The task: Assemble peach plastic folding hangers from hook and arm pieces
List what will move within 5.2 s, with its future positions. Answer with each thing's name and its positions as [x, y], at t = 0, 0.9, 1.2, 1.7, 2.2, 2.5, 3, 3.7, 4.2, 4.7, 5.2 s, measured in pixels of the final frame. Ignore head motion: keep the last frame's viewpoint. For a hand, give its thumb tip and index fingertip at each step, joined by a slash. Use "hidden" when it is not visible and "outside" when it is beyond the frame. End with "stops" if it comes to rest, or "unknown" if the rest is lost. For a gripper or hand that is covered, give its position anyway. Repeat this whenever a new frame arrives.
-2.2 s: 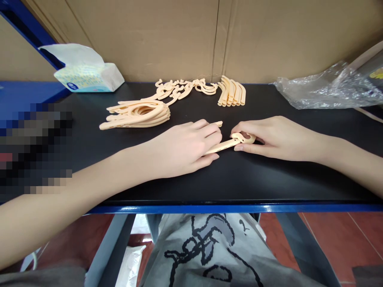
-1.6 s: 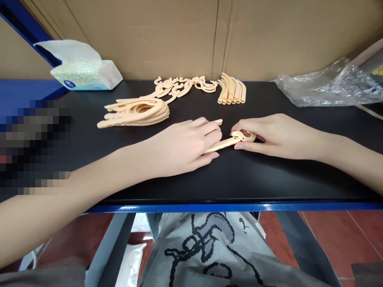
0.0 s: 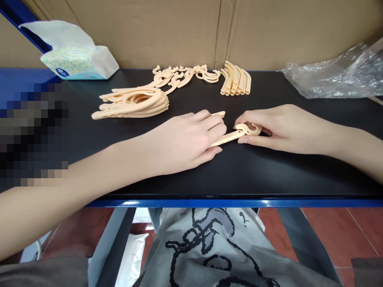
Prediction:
left hand: [219, 149]/[216, 140] [221, 141]/[216, 140] [227, 141]/[225, 140] [229, 142]/[225, 145] [228, 142]/[224, 145] [229, 142]/[223, 146] [228, 142]/[223, 148] [228, 144]/[224, 145] [228, 146]/[223, 146] [225, 150]/[223, 144] [225, 148]/[223, 145]
right hand: [240, 143]/[248, 137] [240, 137]/[243, 135] [241, 135]/[242, 136] [238, 136]/[245, 137] [239, 137]/[253, 136] [239, 138]/[253, 138] [239, 139]/[255, 139] [239, 139]/[255, 140] [238, 141]/[254, 142] stops

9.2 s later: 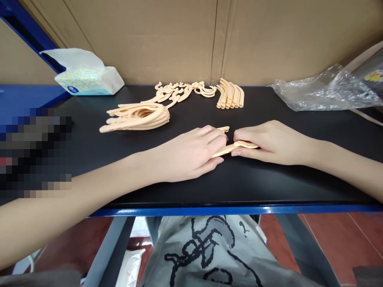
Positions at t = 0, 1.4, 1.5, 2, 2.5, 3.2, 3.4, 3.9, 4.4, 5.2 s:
right hand: [233, 154]/[250, 151] [234, 152]/[248, 151] [233, 152]/[248, 151] [232, 150]/[243, 145] [231, 148]/[246, 142] [233, 153]/[247, 150] [233, 147]/[249, 149] [233, 148]/[250, 149] [233, 148]/[249, 149] [233, 148]/[244, 148]

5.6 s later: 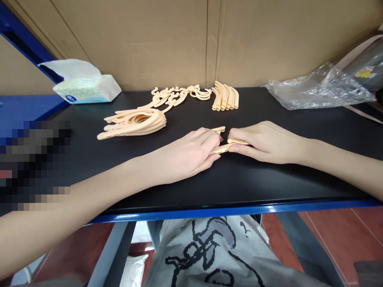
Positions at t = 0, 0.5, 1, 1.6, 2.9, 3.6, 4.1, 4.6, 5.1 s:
right hand: [229, 150]/[236, 149] [229, 150]/[239, 150] [229, 150]/[244, 151] [229, 152]/[248, 151] [229, 159]/[251, 151] stops

